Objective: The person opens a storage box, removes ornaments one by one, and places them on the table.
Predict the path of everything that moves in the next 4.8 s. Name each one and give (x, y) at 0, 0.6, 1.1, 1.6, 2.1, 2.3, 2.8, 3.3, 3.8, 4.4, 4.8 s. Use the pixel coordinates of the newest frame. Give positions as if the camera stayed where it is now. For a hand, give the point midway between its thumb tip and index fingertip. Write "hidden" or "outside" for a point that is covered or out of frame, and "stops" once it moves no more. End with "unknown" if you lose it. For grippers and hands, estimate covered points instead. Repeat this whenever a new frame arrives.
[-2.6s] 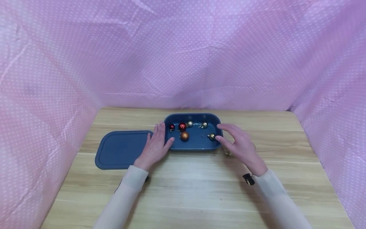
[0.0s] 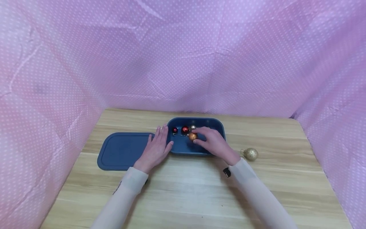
orange ball ornament: (193, 136) (203, 137) (214, 139) (226, 139) (235, 140) (240, 141) (248, 144) (256, 146) (261, 148) (268, 152) (272, 155)
right hand: (191, 137) (203, 139) (215, 140) (227, 141) (237, 142) (243, 143) (250, 146) (258, 148) (263, 150) (270, 153) (274, 156)

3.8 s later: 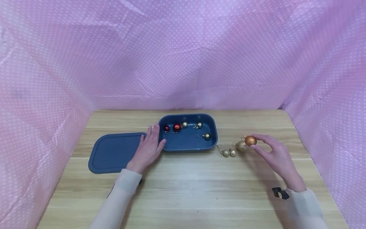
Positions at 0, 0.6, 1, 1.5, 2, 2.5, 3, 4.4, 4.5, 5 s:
orange ball ornament: (250, 141) (258, 145) (263, 147) (262, 148) (259, 149) (257, 151) (257, 151) (256, 140) stops
right hand: (253, 142) (260, 145) (264, 147) (263, 148) (261, 149) (259, 150) (258, 150) (257, 134) (263, 130) (250, 131)

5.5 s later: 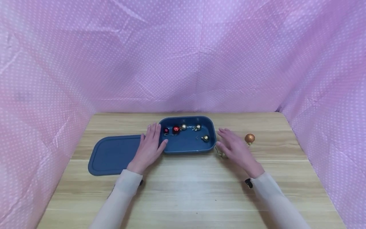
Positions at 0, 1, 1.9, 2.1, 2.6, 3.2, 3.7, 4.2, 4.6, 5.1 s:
small shiny gold ball ornament: (206, 138) (206, 138) (206, 139) (205, 138) (204, 134) (203, 133) (203, 135) (208, 142) (213, 151) (213, 163)
left hand: (162, 133) (204, 133) (207, 139) (207, 138) (206, 134) (202, 132) (201, 135) (207, 142) (212, 152) (214, 164)

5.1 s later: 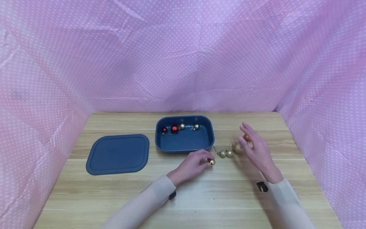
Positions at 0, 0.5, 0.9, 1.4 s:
left hand: (212, 163) (213, 164) (213, 163) (200, 159)
right hand: (240, 133) (239, 133) (238, 135) (224, 137)

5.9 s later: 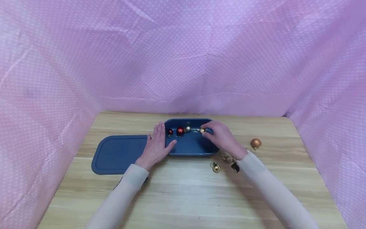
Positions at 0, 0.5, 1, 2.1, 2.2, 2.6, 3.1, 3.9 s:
small shiny gold ball ornament: (202, 131) (215, 134) (226, 142) (231, 164) (230, 165) (229, 167) stops
right hand: (201, 132) (214, 136) (227, 143) (231, 166) (231, 167) (229, 169) stops

